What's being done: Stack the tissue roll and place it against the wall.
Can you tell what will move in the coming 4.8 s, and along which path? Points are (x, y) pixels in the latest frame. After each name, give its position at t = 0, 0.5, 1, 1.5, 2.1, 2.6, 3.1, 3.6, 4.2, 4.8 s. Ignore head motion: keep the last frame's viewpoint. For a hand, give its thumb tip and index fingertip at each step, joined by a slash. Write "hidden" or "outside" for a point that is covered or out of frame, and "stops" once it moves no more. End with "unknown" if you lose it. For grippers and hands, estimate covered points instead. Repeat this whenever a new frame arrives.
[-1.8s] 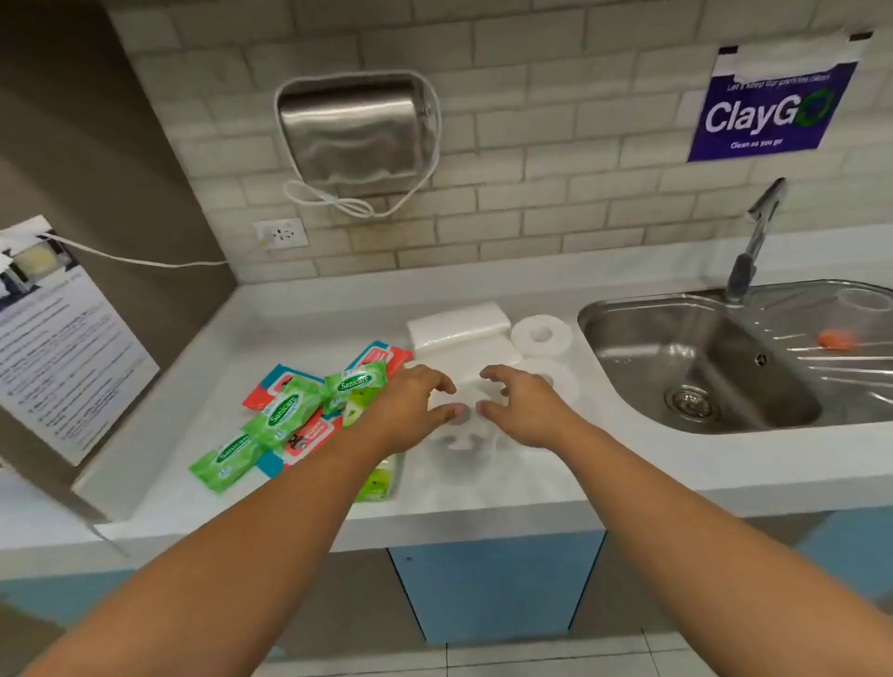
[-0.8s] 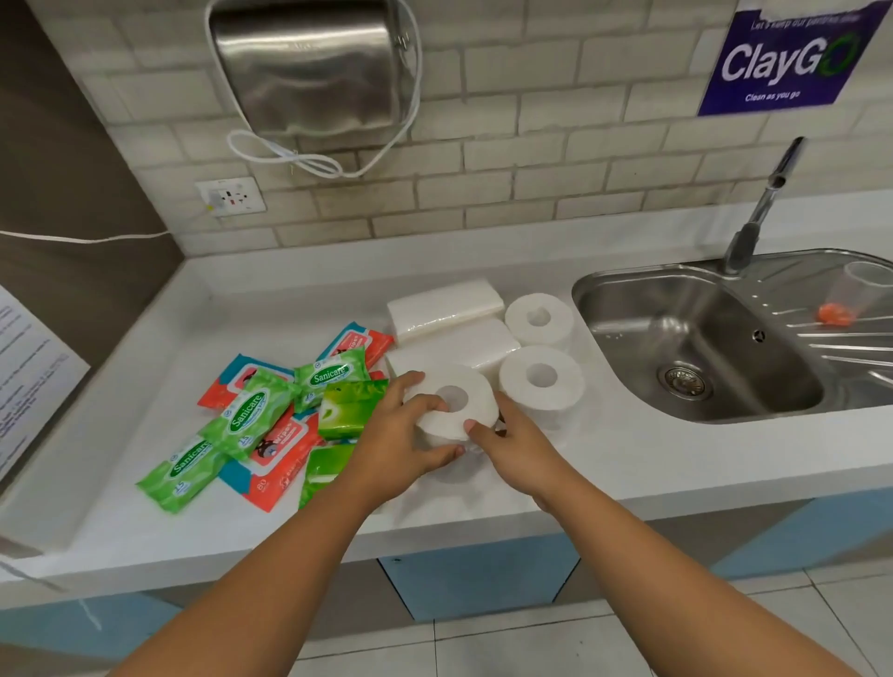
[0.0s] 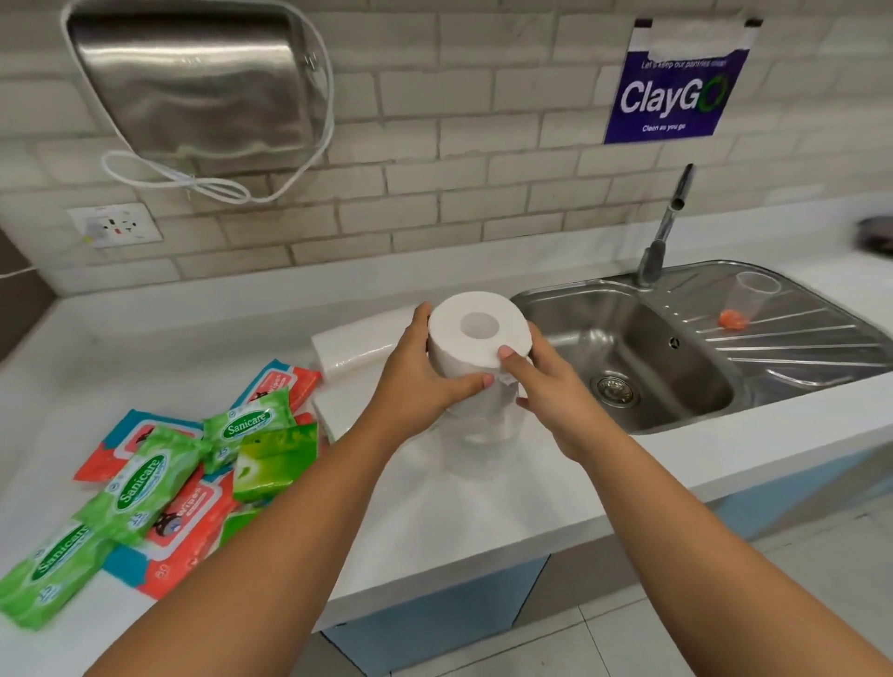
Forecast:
white tissue roll: (479, 343) (489, 370) (482, 375) (459, 383) (461, 395) stops
white tissue roll: (475, 343) (475, 343) (475, 343) (475, 343) (475, 343) (475, 343) (475, 338) (494, 254) (489, 240) (476, 316)
left hand: (493, 376)/(443, 302) (505, 397)/(447, 325) (521, 414)/(461, 356) (507, 423)/(432, 376) (416, 294)/(416, 278) (471, 319)/(463, 298) (479, 328)/(473, 310) (497, 270)/(487, 223) (513, 274)/(482, 200) (504, 353)/(455, 286)
right hand: (500, 348)/(496, 318) (535, 351)/(517, 332) (511, 414)/(505, 352) (506, 401)/(485, 365) (506, 305)/(506, 305) (473, 334)/(487, 317) (485, 330)/(489, 329) (501, 239)/(501, 223) (516, 184)/(500, 178) (500, 337)/(495, 284)

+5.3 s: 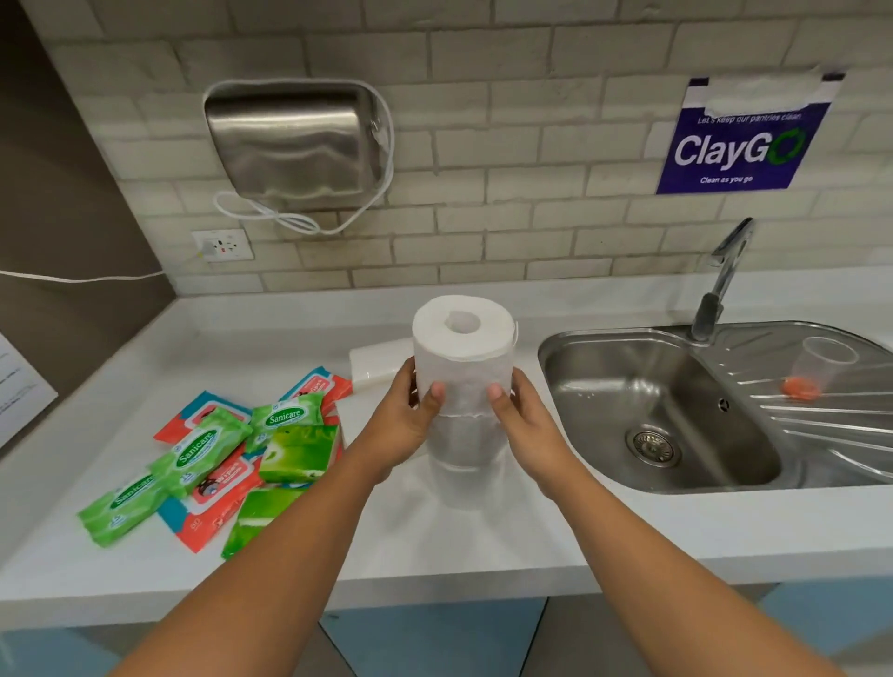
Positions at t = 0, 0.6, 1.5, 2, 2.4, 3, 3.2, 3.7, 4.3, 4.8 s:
white tissue roll: (465, 419) (472, 427) (512, 364) (500, 328) (492, 302) (481, 294) (480, 294) (479, 295) (480, 288) (480, 288)
white tissue roll: (465, 468) (469, 473) (513, 398) (500, 353) (493, 329) (483, 327) stops
white tissue roll: (465, 350) (469, 352) (513, 290) (501, 258) (492, 241) (482, 232) stops
white paper towel pack: (357, 416) (357, 416) (357, 416) (357, 416) (357, 416) (357, 416) (357, 416) (357, 416) (357, 416) (407, 400)
left hand: (450, 373)/(438, 350) (427, 376)/(437, 376) (490, 310)/(485, 314) (480, 271)/(481, 289) (471, 255)/(473, 270) (461, 250)/(471, 256) (460, 251)/(470, 258) (454, 254)/(446, 267) (415, 322)/(410, 309) (383, 376)/(359, 354)
right hand: (486, 380)/(486, 363) (511, 379)/(486, 380) (548, 306)/(526, 313) (529, 278)/(509, 285) (521, 259)/(504, 261) (505, 250)/(492, 262) (504, 248)/(490, 268) (507, 259)/(500, 286) (454, 327)/(462, 336) (416, 369)/(449, 353)

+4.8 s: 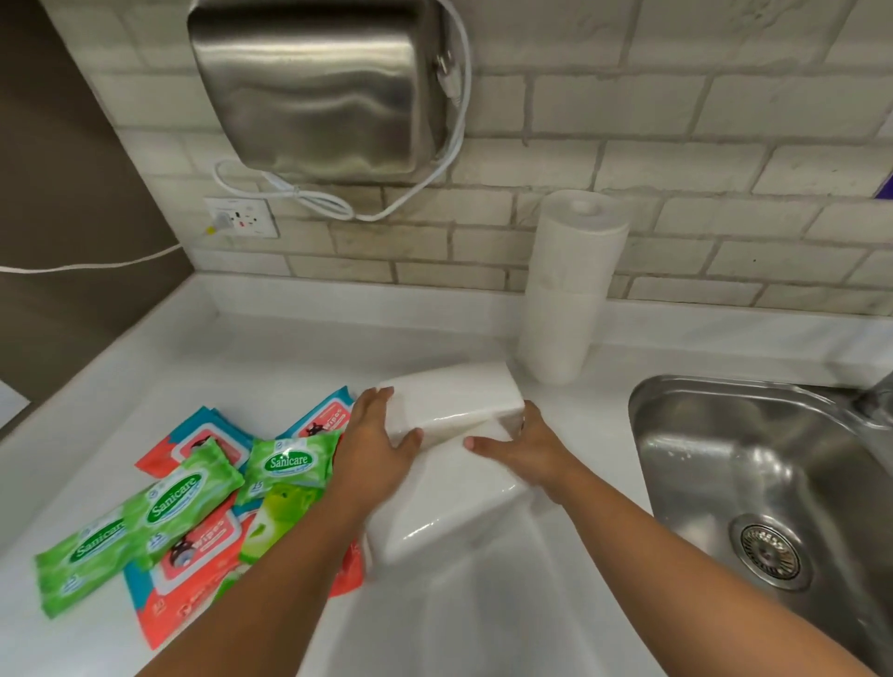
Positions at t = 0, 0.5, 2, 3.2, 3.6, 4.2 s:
white paper towel pack: (444, 496) (450, 499) (451, 368) (445, 369) (468, 363) (488, 325)
white paper towel pack: (451, 399) (451, 399) (451, 399) (412, 467) (448, 460) (475, 412)
left hand: (416, 433)/(389, 393) (400, 464)/(399, 468) (402, 334)/(409, 352) (403, 371)/(430, 389) (434, 364)/(458, 383) (463, 323)/(486, 346)
right hand: (462, 442)/(509, 401) (466, 453)/(479, 468) (477, 319)/(514, 336) (428, 374)/(442, 387) (465, 366)/(457, 380) (488, 322)/(478, 338)

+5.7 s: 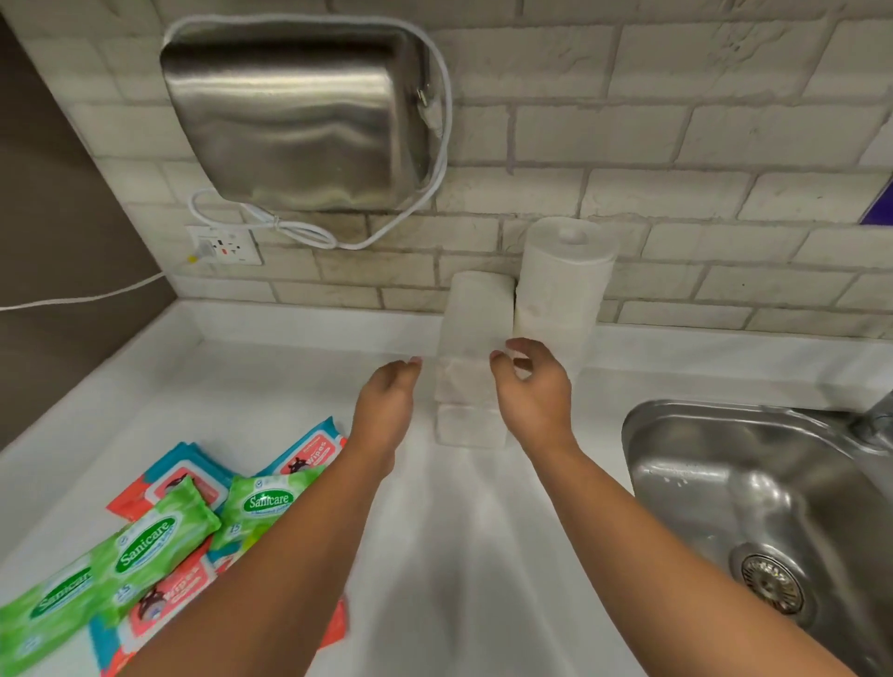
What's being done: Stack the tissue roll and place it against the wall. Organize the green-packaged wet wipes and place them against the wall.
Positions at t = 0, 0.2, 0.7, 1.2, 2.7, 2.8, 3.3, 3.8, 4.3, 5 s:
green square tissue pack: (252, 597) (252, 597) (252, 597) (243, 597) (391, 601) (392, 601) (387, 639) (387, 639) (387, 639) (406, 628)
green tissue pack with white stripe: (256, 674) (256, 674) (256, 674) (256, 674) (256, 674) (256, 674) (234, 674) outside (384, 531) (420, 537)
left hand: (411, 357)/(410, 360) (384, 382)/(392, 380) (266, 507)/(272, 491) (253, 587)/(257, 519) (363, 587)/(368, 541) (328, 586)/(337, 546) outside/(223, 630) outside/(231, 666) (354, 581)/(353, 563) (389, 589)/(371, 558)
right hand: (498, 352)/(506, 341) (448, 368)/(456, 348) (287, 504)/(294, 478) (275, 573)/(305, 537) (432, 608)/(465, 568) (426, 605)/(458, 559) outside/(254, 642) outside/(246, 651) (387, 587)/(425, 555) (440, 590)/(439, 592)

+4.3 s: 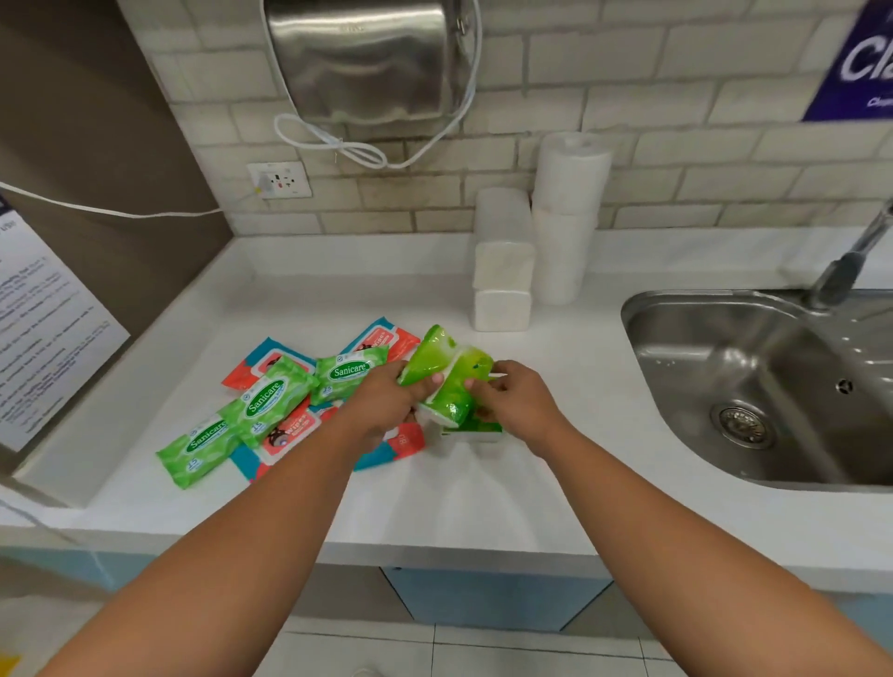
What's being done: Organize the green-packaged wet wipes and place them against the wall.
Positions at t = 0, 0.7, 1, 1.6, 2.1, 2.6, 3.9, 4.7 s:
green square tissue pack: (476, 424) (474, 427) (471, 429) (436, 350) (430, 319) (435, 300) (440, 291) (444, 292)
green tissue pack with white stripe: (446, 374) (470, 391) (469, 390) (437, 321) (436, 295) (443, 277) (444, 267) (445, 267)
left hand: (442, 376)/(436, 374) (457, 406)/(438, 394) (451, 401)/(451, 398) (421, 335)/(427, 329) (424, 318)/(426, 307) (432, 294)/(436, 294) (437, 289)/(434, 287) (334, 351)/(336, 336)
right hand: (463, 384)/(484, 374) (495, 405)/(493, 410) (494, 411)/(483, 406) (461, 338)/(444, 328) (451, 310)/(445, 311) (449, 281)/(446, 286) (438, 278)/(444, 277) (359, 347)/(359, 333)

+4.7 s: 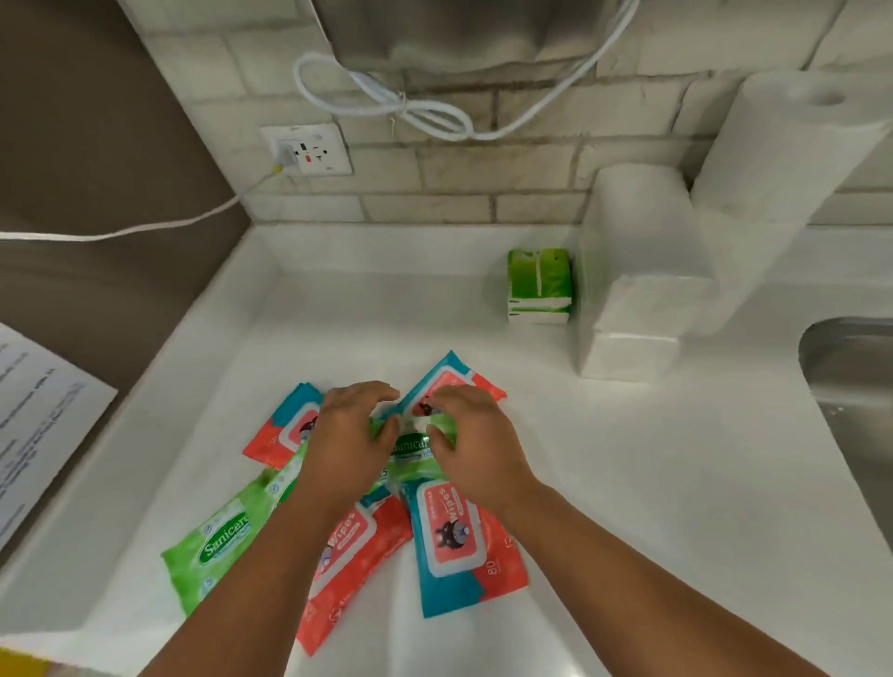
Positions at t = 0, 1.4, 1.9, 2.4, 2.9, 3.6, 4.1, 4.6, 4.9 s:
green Sanicare wet wipes pack: (286, 477) (355, 453) (528, 464) (597, 506) (600, 538) stops
green Sanicare wet wipes pack: (412, 448) (412, 448) (412, 448) (412, 448) (412, 448) (415, 445) (510, 410) (600, 461) (603, 489)
left hand: (392, 422)/(395, 398) (344, 464)/(351, 415) (513, 445)/(524, 430) (565, 490)/(564, 473) (442, 405)/(455, 381) (416, 452)/(426, 403) (505, 401)/(507, 399) (583, 446)/(581, 459) (589, 469)/(585, 484)
right hand: (430, 425)/(428, 398) (383, 440)/(400, 425) (559, 446)/(578, 438) (620, 497)/(631, 482) (483, 441)/(505, 414) (432, 454)/(446, 433) (518, 413)/(531, 413) (618, 450)/(618, 475) (616, 477)/(637, 510)

